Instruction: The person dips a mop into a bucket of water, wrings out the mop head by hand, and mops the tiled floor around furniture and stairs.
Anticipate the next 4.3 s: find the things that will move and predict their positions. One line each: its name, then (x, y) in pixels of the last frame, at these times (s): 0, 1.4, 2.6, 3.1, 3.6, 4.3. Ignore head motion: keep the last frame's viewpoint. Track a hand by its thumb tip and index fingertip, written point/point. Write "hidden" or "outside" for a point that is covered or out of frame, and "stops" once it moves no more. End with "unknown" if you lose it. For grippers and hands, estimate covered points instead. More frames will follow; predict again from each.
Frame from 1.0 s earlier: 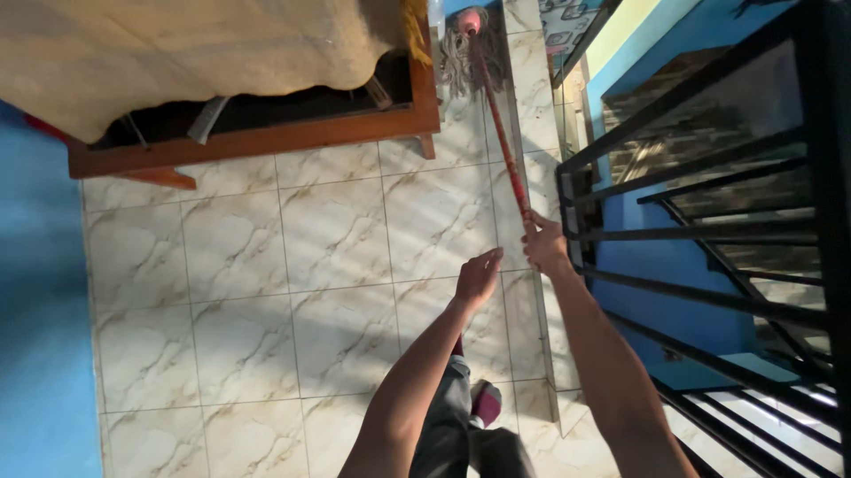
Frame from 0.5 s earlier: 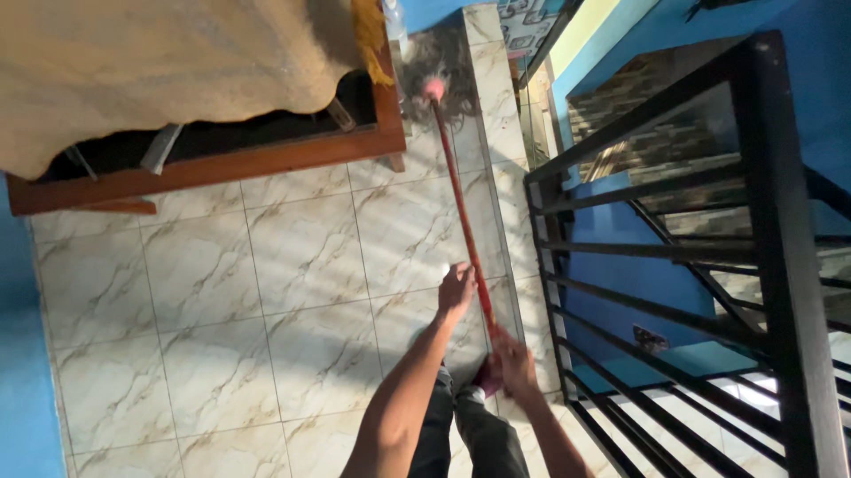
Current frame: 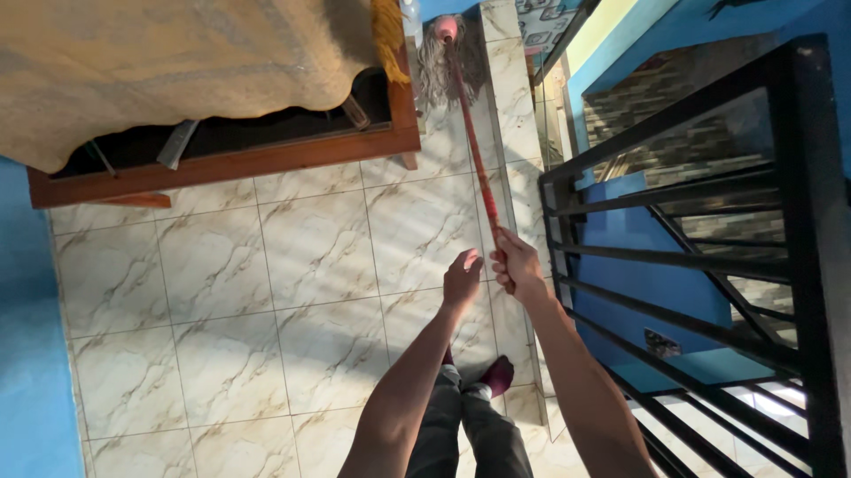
red-handled string mop: (473, 139) (500, 236) (486, 274) (466, 201) (484, 319) (460, 371)
left hand: (480, 259)/(474, 250) (516, 290)/(514, 288) (521, 362)/(515, 348) (480, 350)/(477, 339) (519, 398)/(499, 378) (507, 421)/(497, 403)
right hand: (503, 242)/(495, 233) (526, 362)/(525, 336) (529, 377)/(526, 361) (506, 293)/(505, 276) (524, 474)/(527, 448) outside

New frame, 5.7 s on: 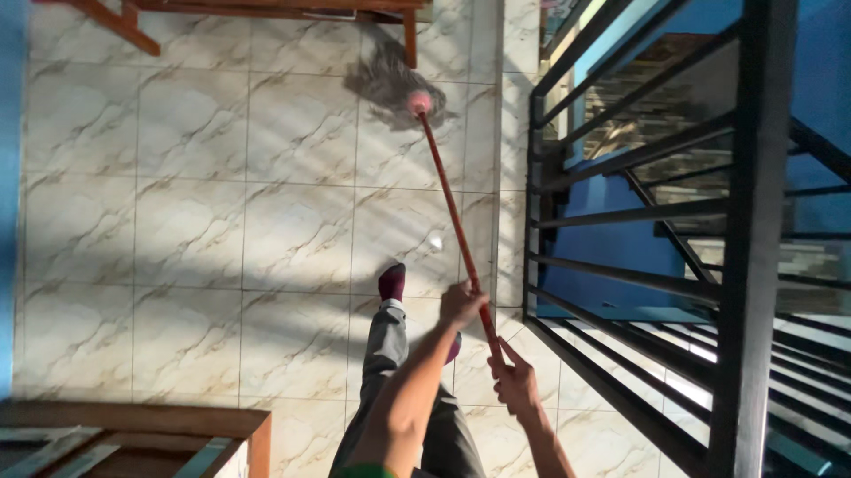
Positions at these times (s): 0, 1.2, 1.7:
red-handled string mop: (455, 219) (288, 202) (297, 202)
left hand: (487, 294)/(479, 284) (356, 267)/(345, 255) (332, 289)/(337, 281)
right hand: (491, 359)/(497, 336) (359, 327)/(364, 321) (334, 339)/(338, 340)

